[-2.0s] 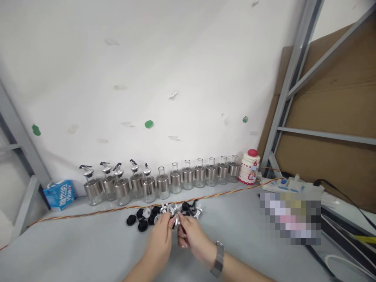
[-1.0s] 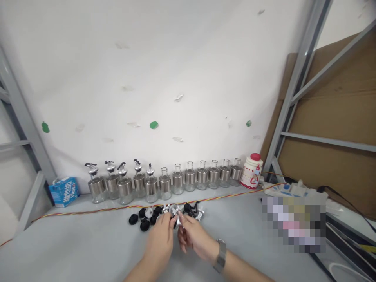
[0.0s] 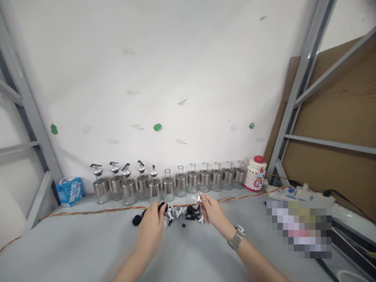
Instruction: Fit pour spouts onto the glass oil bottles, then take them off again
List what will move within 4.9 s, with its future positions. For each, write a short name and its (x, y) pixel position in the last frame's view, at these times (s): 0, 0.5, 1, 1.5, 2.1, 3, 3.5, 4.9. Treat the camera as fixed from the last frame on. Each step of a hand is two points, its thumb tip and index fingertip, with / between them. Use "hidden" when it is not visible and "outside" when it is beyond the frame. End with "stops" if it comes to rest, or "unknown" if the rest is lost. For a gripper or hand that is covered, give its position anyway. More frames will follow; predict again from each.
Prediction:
glass oil bottle with steel sleeve: (154, 190) (154, 190) (154, 190) (156, 187) (178, 215) (180, 245) (188, 232) (174, 215)
silver pour spout top: (201, 201) (206, 207) stops
silver pour spout: (153, 172) (153, 172) (153, 172) (167, 174) (204, 199) (210, 205) (204, 205) (186, 219)
left hand: (166, 206)/(165, 216) (161, 210)/(155, 213) (160, 207)/(156, 209) (156, 202)/(147, 192) (168, 224)/(175, 203) (176, 258)/(192, 249) (195, 253)/(189, 231) (176, 214)/(181, 213)
right hand: (200, 196)/(199, 209) (208, 198)/(207, 203) (157, 182)/(162, 168) (160, 179)/(166, 172) (196, 199)/(203, 213) (201, 212)/(198, 212) (195, 197)/(202, 206) (188, 227)/(180, 213)

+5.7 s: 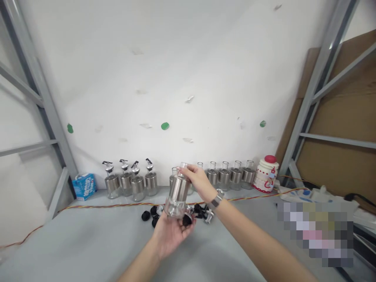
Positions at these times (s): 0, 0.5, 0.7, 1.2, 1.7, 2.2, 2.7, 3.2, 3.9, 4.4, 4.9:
glass oil bottle with steel sleeve: (179, 193) (165, 187) (165, 188) (164, 183) stops
silver pour spout: (189, 218) (187, 229) (187, 229) (181, 217) (184, 219) (188, 223) (190, 225) (182, 228) (188, 236) (168, 212) (178, 214)
black spout stopper: (187, 221) (182, 231) (184, 232) hidden hidden hidden hidden hidden hidden hidden hidden
left hand: (176, 202)/(188, 211) (189, 221)/(189, 222) (192, 225)/(188, 222) (189, 221)/(180, 211) unknown
right hand: (179, 170)/(180, 175) (162, 176)/(166, 178) (161, 176)/(164, 176) (177, 177)/(176, 183) (195, 212)/(198, 218) (189, 224)/(191, 222) (191, 215)/(197, 227) (200, 227)/(201, 224) (195, 241)/(202, 248) (202, 223)/(207, 234) (203, 207)/(199, 199)

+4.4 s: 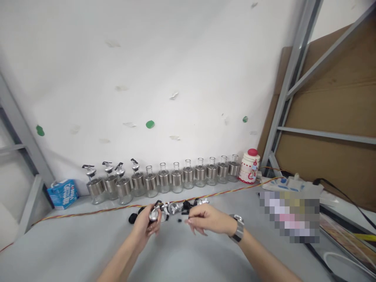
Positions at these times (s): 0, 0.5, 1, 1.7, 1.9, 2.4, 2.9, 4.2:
silver pour spout: (154, 213) (165, 213) (177, 218) (178, 221) (178, 221) (179, 222) (167, 216) (171, 225)
black spout stopper: hidden hidden hidden (175, 226) (174, 224) (175, 224) hidden (167, 227)
left hand: (162, 204)/(163, 223) (163, 199)/(169, 216) (176, 213)/(180, 216) (186, 225)/(184, 226) (183, 222)/(183, 225) (185, 225)/(184, 227) (165, 208)/(175, 228) (172, 212)/(172, 227)
right hand: (188, 220)/(193, 230) (190, 204)/(187, 196) (179, 217)/(175, 211) (181, 215)/(179, 220) (181, 214)/(177, 226) (185, 203)/(183, 227) (193, 192)/(192, 195) (176, 227)/(178, 230)

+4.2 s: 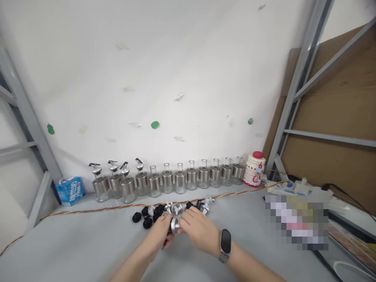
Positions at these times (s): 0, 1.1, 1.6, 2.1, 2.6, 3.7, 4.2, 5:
glass oil bottle with steel sleeve: (142, 183) (142, 183) (142, 183) (141, 184) (140, 185) (167, 209) stops
silver pour spout: (175, 225) (190, 217) hidden hidden hidden hidden hidden hidden
silver and black pour spout: (140, 164) (140, 164) (140, 164) (142, 165) (144, 165) (193, 215) (193, 219) (190, 222)
left hand: (176, 212)/(175, 227) (175, 221)/(173, 216) (175, 221)/(174, 222) (174, 223)/(175, 222) (155, 203)/(151, 199) (157, 209)/(170, 200) (156, 210)/(169, 199) (160, 208)/(171, 203)
right hand: (180, 227)/(181, 230) (190, 217)/(192, 213) (148, 182)/(145, 169) unknown

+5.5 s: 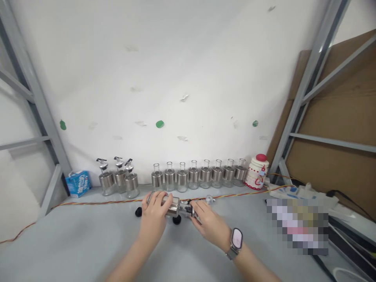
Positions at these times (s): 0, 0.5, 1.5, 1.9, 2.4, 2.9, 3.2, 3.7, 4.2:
glass oil bottle with steel sleeve: (170, 206) (169, 201) (139, 188) (143, 184) (144, 179) stops
silver and black pour spout: (190, 209) (191, 208) (198, 210) (196, 211) (210, 217) (204, 226) (208, 249) (204, 240) hidden
left hand: (159, 208)/(173, 197) (158, 200)/(172, 191) (146, 193)/(136, 186) (146, 192)/(136, 190) (147, 192)/(146, 192) (140, 196)/(142, 191) (142, 196)/(144, 191) (144, 196)/(145, 190) (142, 194)/(143, 188)
right hand: (194, 215)/(188, 205) (193, 213)/(187, 201) (196, 210)/(191, 199) (195, 212)/(191, 202) (213, 225)/(208, 217) (209, 236)/(203, 223) (216, 267)/(204, 246) (212, 255)/(201, 238) (192, 278)/(189, 277)

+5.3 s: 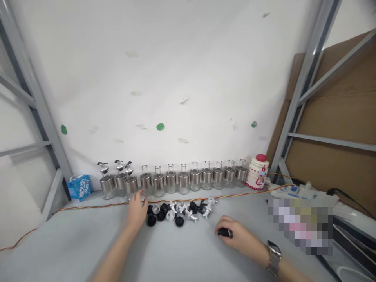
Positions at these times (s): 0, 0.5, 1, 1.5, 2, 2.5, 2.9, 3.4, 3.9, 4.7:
silver and black pour spout: (224, 232) (205, 209) (201, 205) (182, 211) (183, 219) (186, 231) (184, 225) (182, 219) (180, 224) (180, 227)
left hand: (145, 197)/(144, 190) (145, 197)/(145, 190) (164, 203)/(167, 199) (178, 211)/(180, 217) (181, 218)/(182, 224) (185, 223)/(185, 233) (182, 213)/(185, 227) (176, 216)/(178, 219) (179, 207)/(179, 227) (182, 211)/(177, 230)
right hand: (224, 234)/(216, 234) (207, 213)/(201, 213) (196, 191)/(191, 198) (189, 209)/(183, 209) (184, 225)/(182, 222) (188, 236)/(188, 246) (195, 229)/(188, 230) (188, 206)/(185, 230) (184, 228)/(185, 231) (185, 231)/(187, 237)

